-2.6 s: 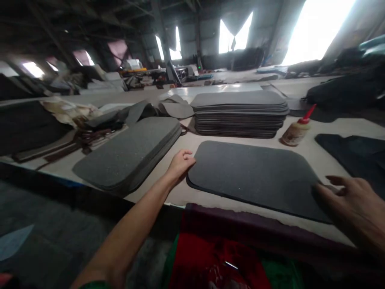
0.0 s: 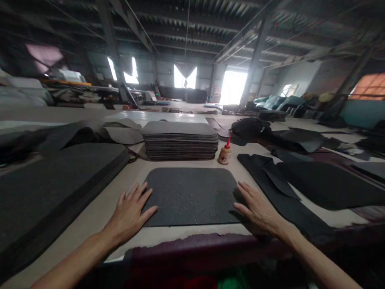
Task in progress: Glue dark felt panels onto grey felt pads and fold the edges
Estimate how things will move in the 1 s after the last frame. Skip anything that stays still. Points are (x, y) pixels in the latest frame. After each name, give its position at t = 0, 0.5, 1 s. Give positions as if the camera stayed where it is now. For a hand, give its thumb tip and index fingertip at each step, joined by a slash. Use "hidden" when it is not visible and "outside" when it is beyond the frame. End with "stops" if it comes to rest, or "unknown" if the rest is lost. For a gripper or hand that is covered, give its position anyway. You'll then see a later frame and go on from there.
grey felt pad: (192, 195) (188, 214) (185, 163)
left hand: (154, 207)/(154, 191) (124, 269)/(149, 232) (127, 143)/(131, 146)
right hand: (235, 204)/(236, 187) (248, 247)/(231, 227) (228, 135)/(226, 137)

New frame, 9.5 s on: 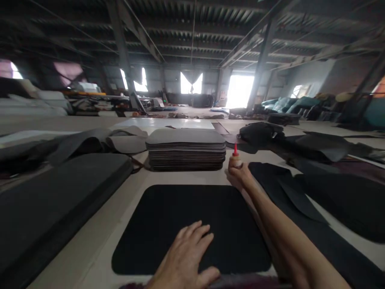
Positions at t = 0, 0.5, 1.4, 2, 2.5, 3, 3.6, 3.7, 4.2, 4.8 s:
glue bottle with red nozzle: (235, 163) (193, 200) (121, 245) (150, 191) (180, 179) (242, 181) (285, 220) (295, 235) (275, 269) (153, 255)
left hand: (214, 274)/(214, 236) (224, 279)/(216, 238) (223, 279)/(217, 237) (225, 281)/(216, 239) (224, 280)/(216, 238) (220, 274)/(217, 237) (218, 269)/(215, 236) (218, 268)/(215, 236) (210, 250)/(211, 228) (112, 239)/(123, 224)
right hand: (232, 169)/(236, 166) (205, 200)/(206, 185) (145, 233)/(147, 220) (161, 187)/(161, 181) (187, 175)/(187, 170) (245, 178)/(246, 172) (281, 216)/(278, 201) (292, 231)/(289, 214) (277, 255)/(276, 237) (172, 239)/(173, 224)

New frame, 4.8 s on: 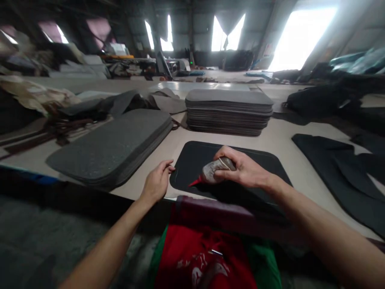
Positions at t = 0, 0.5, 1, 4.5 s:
glue bottle with red nozzle: (217, 170) (205, 153) (206, 141) (316, 129)
left hand: (168, 168)/(173, 162) (168, 169)/(173, 161) (168, 169)/(174, 162) (232, 180)/(227, 153)
right hand: (217, 173)/(218, 164) (203, 154)/(204, 147) (204, 139)/(207, 134) outside

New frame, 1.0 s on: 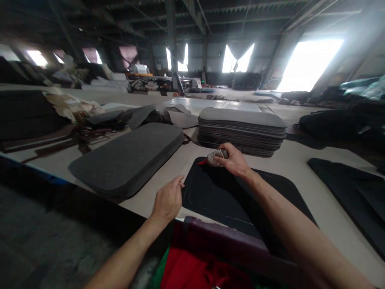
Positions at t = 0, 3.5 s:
glue bottle with red nozzle: (217, 158) (340, 162)
left hand: (178, 185)/(184, 178) (247, 207)/(243, 177)
right hand: (216, 158)/(219, 152) outside

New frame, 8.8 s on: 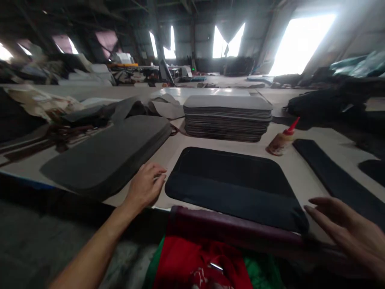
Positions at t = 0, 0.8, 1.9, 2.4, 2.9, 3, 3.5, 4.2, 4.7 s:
glue bottle with red nozzle: (281, 143) (281, 143) (281, 143) (281, 143) (281, 143) (281, 143) (266, 151) (236, 167) (202, 179)
left hand: (166, 175)/(169, 174) (190, 212)/(195, 185) (220, 241)/(220, 206) (201, 239)/(200, 197) (181, 199)/(180, 179) (184, 201)/(182, 179) (180, 200)/(180, 179) (180, 191)/(171, 167) (181, 194)/(165, 163)
right hand: (304, 205)/(304, 204) (266, 232)/(274, 198) (242, 242)/(239, 212) (268, 256)/(272, 218) (298, 183)/(296, 170) (292, 160)/(296, 154) unknown

